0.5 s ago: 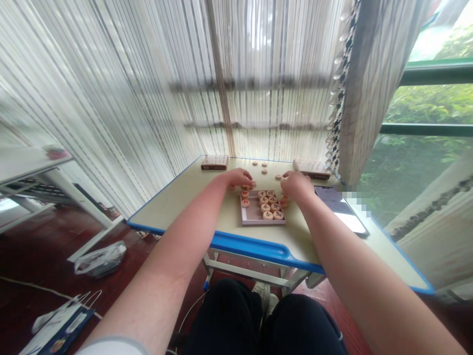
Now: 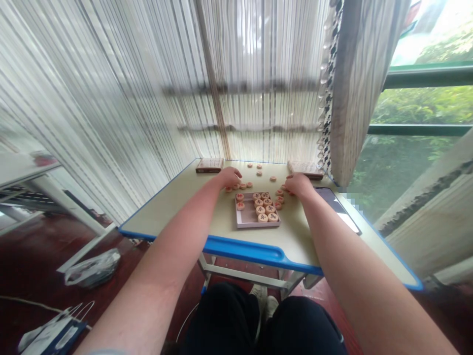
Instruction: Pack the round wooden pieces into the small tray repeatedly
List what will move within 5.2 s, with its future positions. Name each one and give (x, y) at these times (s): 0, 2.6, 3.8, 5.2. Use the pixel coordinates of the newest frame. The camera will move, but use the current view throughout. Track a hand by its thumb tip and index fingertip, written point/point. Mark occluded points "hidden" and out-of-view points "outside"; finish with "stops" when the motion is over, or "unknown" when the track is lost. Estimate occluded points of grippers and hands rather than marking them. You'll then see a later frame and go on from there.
round wooden chess piece: (284, 187) (256, 182) (239, 203) (239, 204)
left hand: (240, 184)/(242, 179) (235, 187)/(233, 182) (234, 184)/(232, 181) (245, 185)/(255, 187)
right hand: (285, 184)/(284, 181) (256, 184)/(255, 179) (240, 206)/(240, 202) (274, 187)/(269, 183)

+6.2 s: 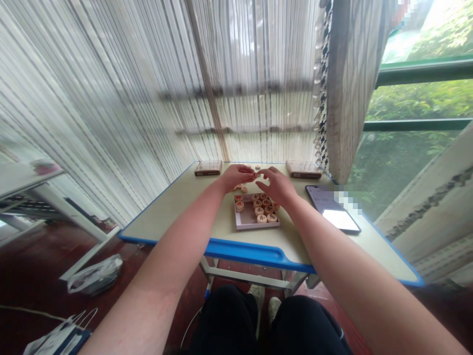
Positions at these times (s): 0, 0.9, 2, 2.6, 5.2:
round wooden chess piece: (256, 176) (242, 214) stops
left hand: (258, 175)/(256, 173) (237, 180)/(235, 179) (239, 182)/(233, 179) (240, 183)/(234, 180) (249, 189)/(247, 181)
right hand: (259, 182)/(258, 174) (245, 220)/(245, 216) (243, 218)/(240, 215) (243, 217)/(242, 215) (277, 193)/(275, 192)

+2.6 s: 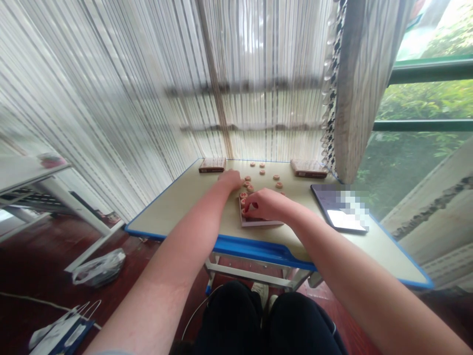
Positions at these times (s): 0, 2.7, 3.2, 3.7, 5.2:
round wooden chess piece: hidden hidden hidden (280, 193) (247, 210)
left hand: (244, 181)/(238, 178) (254, 187)/(252, 180) (257, 186)/(256, 184) (254, 184)/(256, 178) (247, 191)/(247, 189)
right hand: (248, 215)/(247, 213) (282, 193)/(279, 191) (273, 185)/(277, 188) (276, 184)/(280, 187) (249, 213)/(250, 208)

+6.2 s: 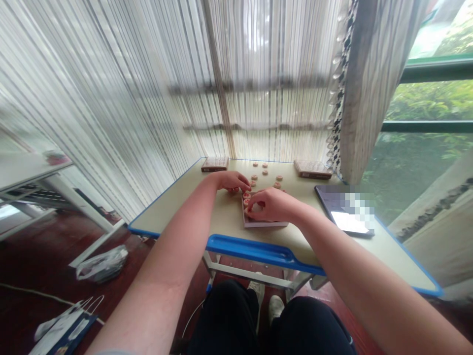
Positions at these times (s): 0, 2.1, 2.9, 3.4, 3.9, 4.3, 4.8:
round wooden chess piece: (265, 173) (265, 173) (265, 173) (264, 173) (263, 174) (253, 177) (250, 173)
left hand: (252, 192)/(251, 191) (247, 180)/(253, 177) (258, 172)/(259, 173) unknown
right hand: (250, 214)/(249, 210) (279, 178)/(278, 176) (276, 182)/(272, 182) (276, 180)/(272, 182) (275, 179)/(274, 181) (275, 181)/(272, 182) (274, 180)/(271, 177)

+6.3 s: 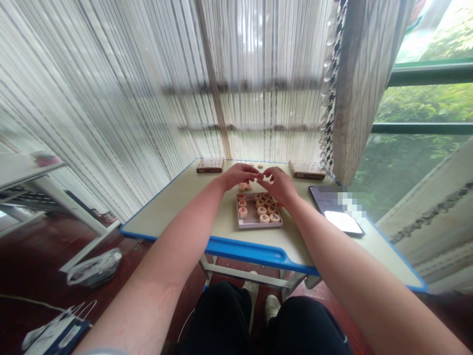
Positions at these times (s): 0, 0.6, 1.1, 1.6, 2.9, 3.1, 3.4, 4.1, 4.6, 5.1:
round wooden chess piece: (259, 176) (260, 178) (259, 182) (244, 218) stops
left hand: (260, 176)/(261, 175) (261, 178)/(260, 178) (247, 167)/(246, 174) (238, 168)/(236, 171) (241, 176)/(238, 177) (241, 177)/(237, 178) (240, 177)/(237, 178) (243, 183)/(246, 179) (247, 184)/(249, 179) (241, 179)/(241, 179)
right hand: (260, 180)/(264, 177) (259, 181)/(264, 177) (258, 187)/(260, 182) (246, 226)/(253, 222) (254, 217)/(252, 225) (254, 219)/(255, 228) (253, 220)/(252, 227) (285, 187)/(281, 177) (270, 185)/(267, 183) (271, 184)/(269, 181)

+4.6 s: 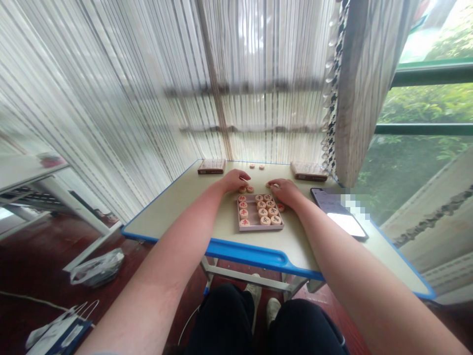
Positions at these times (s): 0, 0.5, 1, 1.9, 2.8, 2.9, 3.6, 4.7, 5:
round wooden chess piece: (269, 185) (269, 185) (271, 185) (244, 217) stops
left hand: (248, 185)/(251, 180) (242, 180)/(242, 180) (243, 179)/(241, 180) (242, 181)/(243, 176) (241, 183)/(243, 177) (240, 183)/(243, 178) (241, 183)/(243, 178) (245, 191)/(244, 188) (246, 186)/(245, 183)
right hand: (272, 186)/(268, 184) (272, 185)/(270, 182) (271, 186)/(269, 182) (245, 227)/(244, 220) (244, 230)/(244, 221) (244, 230)/(244, 221) (249, 223)/(244, 224) (259, 189)/(256, 183) (257, 188)/(255, 182)

